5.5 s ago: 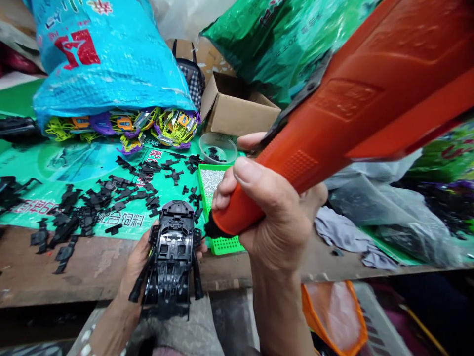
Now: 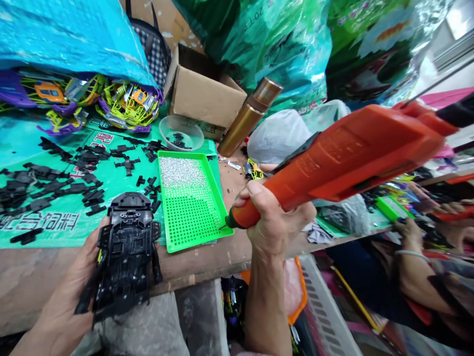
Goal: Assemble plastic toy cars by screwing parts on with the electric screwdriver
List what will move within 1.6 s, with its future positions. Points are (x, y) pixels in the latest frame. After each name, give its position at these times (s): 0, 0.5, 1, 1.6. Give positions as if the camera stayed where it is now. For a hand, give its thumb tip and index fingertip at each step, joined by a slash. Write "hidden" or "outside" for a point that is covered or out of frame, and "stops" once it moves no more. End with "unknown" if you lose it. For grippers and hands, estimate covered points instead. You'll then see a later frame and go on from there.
orange electric screwdriver: (337, 163) (334, 167) (286, 166) hidden
right hand: (249, 181)/(258, 174) (244, 185)/(253, 183) (270, 132)/(270, 115) unknown

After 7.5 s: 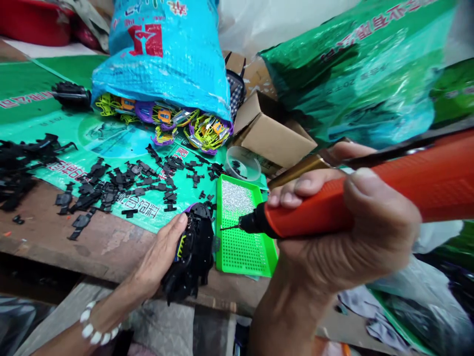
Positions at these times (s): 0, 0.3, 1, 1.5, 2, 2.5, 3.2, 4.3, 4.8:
orange electric screwdriver: (374, 196) (409, 201) hidden (367, 212) (361, 208) (351, 208) (343, 204) hidden hidden
black toy car chassis: (193, 254) (187, 249) (190, 252) (190, 252) (190, 252) (190, 252) (186, 247) (192, 250) (193, 259)
right hand: (342, 172)/(340, 151) (373, 186)/(358, 182) unknown

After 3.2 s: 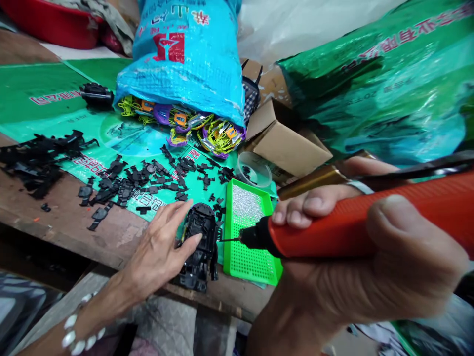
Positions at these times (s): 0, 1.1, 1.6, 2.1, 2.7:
orange electric screwdriver: (374, 220) hidden hidden (417, 191) (393, 193)
black toy car chassis: (198, 247) (202, 251) (203, 259) (202, 264) (204, 264)
left hand: (199, 236)/(197, 206) (184, 214)/(200, 219) (199, 222)/(213, 228) (199, 226)/(213, 228) (204, 224)/(216, 224)
right hand: (371, 200)/(355, 182) (355, 181)/(357, 153) (360, 183)/(370, 161) (324, 178)/(329, 164) (310, 185)/(319, 168)

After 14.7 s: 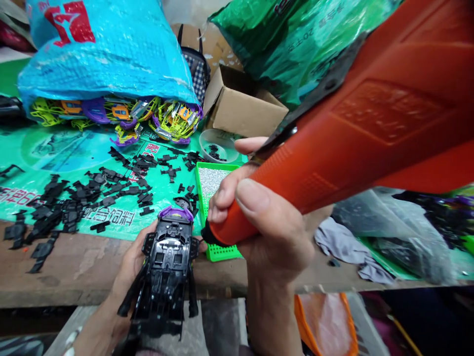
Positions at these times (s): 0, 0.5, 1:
right hand: (233, 187)/(265, 116) (235, 185)/(265, 120) (239, 183)/(262, 137)

